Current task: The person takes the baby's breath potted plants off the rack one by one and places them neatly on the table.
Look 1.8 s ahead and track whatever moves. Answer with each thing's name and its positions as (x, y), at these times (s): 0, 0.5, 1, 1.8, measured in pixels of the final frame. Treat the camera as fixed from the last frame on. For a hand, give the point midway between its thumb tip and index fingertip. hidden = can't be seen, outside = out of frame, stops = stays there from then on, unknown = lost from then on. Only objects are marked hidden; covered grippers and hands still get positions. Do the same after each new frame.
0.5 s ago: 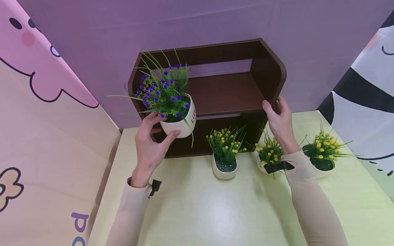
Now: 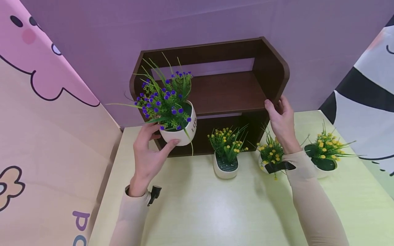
purple baby's breath plant in white pot: (172, 114) (175, 132) (171, 140) (172, 155)
left hand: (180, 133) (182, 150) (181, 159) (181, 169)

